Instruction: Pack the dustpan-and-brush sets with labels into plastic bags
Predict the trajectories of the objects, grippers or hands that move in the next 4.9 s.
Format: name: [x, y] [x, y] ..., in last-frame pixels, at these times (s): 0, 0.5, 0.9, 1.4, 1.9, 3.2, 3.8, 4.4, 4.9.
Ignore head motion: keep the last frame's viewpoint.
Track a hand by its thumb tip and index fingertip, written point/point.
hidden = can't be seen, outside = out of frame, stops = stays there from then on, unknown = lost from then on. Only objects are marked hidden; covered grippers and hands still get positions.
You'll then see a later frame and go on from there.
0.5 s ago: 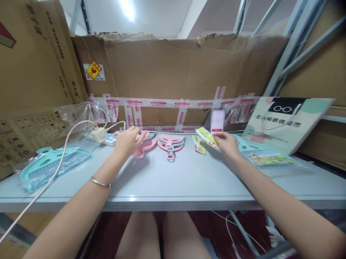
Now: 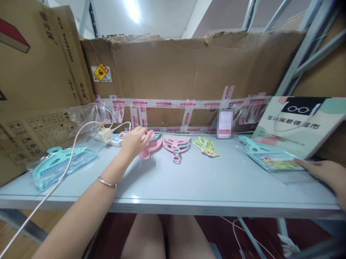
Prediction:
pink dustpan: [146, 137] [143, 135] [133, 137] stops
teal dustpan: [255, 142] [245, 136] [171, 127] [173, 126] [170, 113] [175, 148] [183, 131] [193, 128] [182, 136]
teal brush with blue bristles: [257, 143] [247, 137] [172, 128] [173, 127] [171, 116] [178, 149] [188, 131] [197, 127] [182, 137]
green-yellow paper label: [269, 149] [257, 142] [176, 136] [177, 139] [183, 139] [192, 146] [199, 134] [203, 132] [209, 141]
clear plastic bag: [266, 149] [252, 142] [173, 135] [174, 127] [170, 110] [162, 145] [82, 103] [85, 112] [85, 112]
left hand: [151, 132]/[148, 137] [153, 128]/[153, 134] [156, 120]/[159, 123] [144, 119]/[157, 121] [141, 107]/[147, 111] [156, 125]/[155, 129] [59, 104]/[50, 97] [172, 127]/[171, 115] [156, 127]/[152, 116]

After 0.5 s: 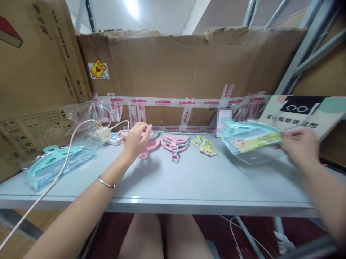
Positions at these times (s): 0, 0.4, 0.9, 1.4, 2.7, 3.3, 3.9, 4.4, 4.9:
pink dustpan: [142, 134] [132, 136] stops
teal dustpan: [246, 136] [170, 126] [172, 125] [169, 112] [174, 148] [183, 130] [194, 126] [182, 135] hidden
teal brush with blue bristles: [248, 137] [172, 127] [173, 126] [170, 114] [177, 149] [187, 130] [198, 126] [182, 136] [193, 134]
green-yellow paper label: [258, 142] [175, 136] [177, 139] [183, 138] [192, 146] [199, 134] [203, 131] [209, 140] [210, 141]
clear plastic bag: [252, 142] [172, 134] [173, 126] [169, 109] [161, 144] [80, 101] [82, 111] stops
left hand: [152, 127]/[152, 133] [155, 119]/[158, 122] [143, 117]/[157, 120] [141, 105]/[147, 110] [155, 124]/[154, 128] [57, 102]/[47, 94] [171, 126]/[171, 114] [155, 126]/[152, 115] [166, 129]/[157, 117]
right hand: [274, 131]/[280, 131] [193, 120]/[199, 124] [175, 136]/[181, 136] [179, 133]/[181, 133] [182, 139]/[179, 136] [192, 127]/[193, 127] [193, 127]/[194, 126] [207, 129]/[214, 125] [171, 135]/[172, 133]

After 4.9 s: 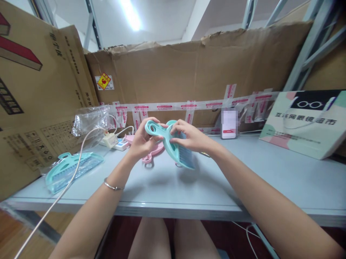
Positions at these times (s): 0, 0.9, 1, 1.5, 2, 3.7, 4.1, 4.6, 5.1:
teal dustpan: [173, 142] [148, 138] [148, 138] [136, 117] [150, 143] [175, 156] [173, 155] [171, 155] [169, 155]
teal brush with blue bristles: [176, 143] [176, 143] [174, 143] [182, 143] [182, 143] hidden hidden [209, 129] [168, 155]
left hand: [165, 134]/[157, 123] [151, 142]/[144, 143] [148, 142]/[144, 142] [109, 119]/[102, 115] [136, 110]/[132, 101] [168, 146]/[174, 139] [167, 145]/[172, 138] [163, 145]/[170, 139] [169, 140]/[170, 141]
right hand: [171, 139]/[172, 137] [183, 140]/[174, 138] [184, 139]/[175, 137] [190, 131]/[184, 128] [186, 122]/[180, 125] [184, 148]/[183, 150] [182, 147]/[181, 149] [213, 112]/[208, 113] [175, 141]/[174, 142]

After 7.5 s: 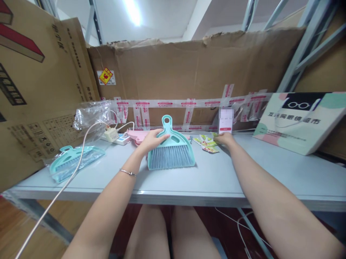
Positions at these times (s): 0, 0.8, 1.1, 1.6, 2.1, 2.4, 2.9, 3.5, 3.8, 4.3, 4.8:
teal dustpan: [170, 149] [167, 129] [168, 131] [169, 128] [170, 133] [176, 130] [196, 118] [186, 124] [186, 142] [193, 167] [189, 193]
teal brush with blue bristles: [170, 147] [167, 129] [169, 131] [170, 129] [172, 133] [177, 130] [197, 118] [187, 125] [187, 142] [194, 167] [190, 193]
green-yellow paper label: [209, 142] [169, 140] [174, 135] [172, 130] [176, 131] [181, 128] [202, 118] [193, 122] [192, 139] [201, 165] [191, 193]
clear plastic bag: [93, 114] [93, 114] [93, 114] [93, 114] [93, 113] [119, 103] [141, 135] [151, 132] [154, 125] [165, 137] [170, 151]
left hand: [169, 135]/[168, 138] [158, 119]/[159, 123] [169, 132]/[165, 127] [169, 133]/[165, 127] [118, 118]/[114, 118] [118, 121]/[124, 119] [119, 129]/[129, 125] [142, 131]/[144, 130] [146, 131]/[147, 131] [151, 140]/[152, 141] [183, 165]/[182, 167]
right hand: [210, 133]/[213, 133] [169, 132]/[174, 132] [174, 129]/[178, 130] [176, 128]/[179, 129] [174, 131]/[174, 131] [180, 128]/[181, 126] [199, 119]/[201, 115] [191, 123]/[192, 120] [190, 138]/[189, 134] [199, 161]/[197, 157] [191, 184]/[188, 176]

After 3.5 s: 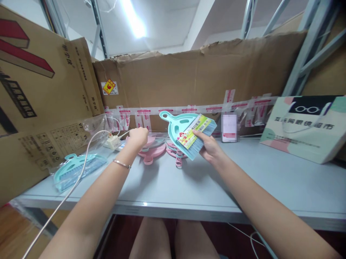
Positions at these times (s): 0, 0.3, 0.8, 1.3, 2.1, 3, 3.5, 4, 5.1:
teal dustpan: [187, 132] [187, 150] [195, 178] [190, 207] [188, 200] [180, 209] [179, 212] [186, 229] [185, 236]
teal brush with blue bristles: [188, 133] [188, 150] [196, 178] [191, 207] [188, 200] [180, 209] [179, 212] [185, 229] [184, 235]
green-yellow paper label: [194, 131] [193, 148] [202, 176] [191, 207] [191, 211] [179, 212] [176, 213] [179, 227] [176, 222]
clear plastic bag: [151, 140] [153, 134] [165, 147] [168, 163] [173, 182] [173, 196] [171, 200] [175, 212] [181, 222]
left hand: [143, 139]/[145, 138] [147, 139]/[148, 139] [151, 149]/[152, 149] [183, 176]/[183, 178] [155, 191]/[158, 178] [160, 218]/[149, 193] [161, 217]/[143, 190] [159, 223]/[146, 194] [153, 221]/[148, 200]
right hand: [192, 131]/[192, 127] [191, 147]/[190, 142] [200, 171]/[198, 167] [192, 197]/[189, 188] [194, 207]/[203, 192] [217, 213]/[219, 192] [204, 214]/[202, 202] [211, 220]/[221, 234] [200, 188]/[197, 179]

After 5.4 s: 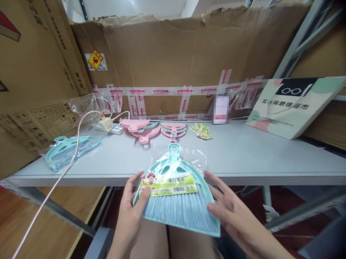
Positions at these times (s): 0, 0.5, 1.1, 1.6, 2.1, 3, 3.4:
teal dustpan: [177, 195] [179, 183] [179, 165] [181, 154] [176, 148] [174, 146] [183, 134]
teal brush with blue bristles: [176, 195] [179, 182] [178, 163] [180, 153] [176, 147] [173, 145] [183, 134]
green-yellow paper label: [169, 184] [177, 183] [175, 167] [179, 157] [177, 152] [172, 152] [180, 140]
clear plastic bag: [176, 183] [180, 187] [180, 175] [183, 161] [177, 149] [174, 146] [183, 136]
left hand: [152, 185]/[141, 172] [160, 192]/[147, 173] [157, 187]/[149, 175] [158, 179]/[166, 170] [160, 166]/[162, 165] [148, 172]/[151, 164] [153, 156]/[157, 152]
right hand: [207, 197]/[202, 171] [205, 189]/[212, 169] [202, 179]/[208, 164] [203, 204]/[206, 165] [196, 166]/[197, 167] [202, 163]/[206, 153] [205, 159]/[211, 142]

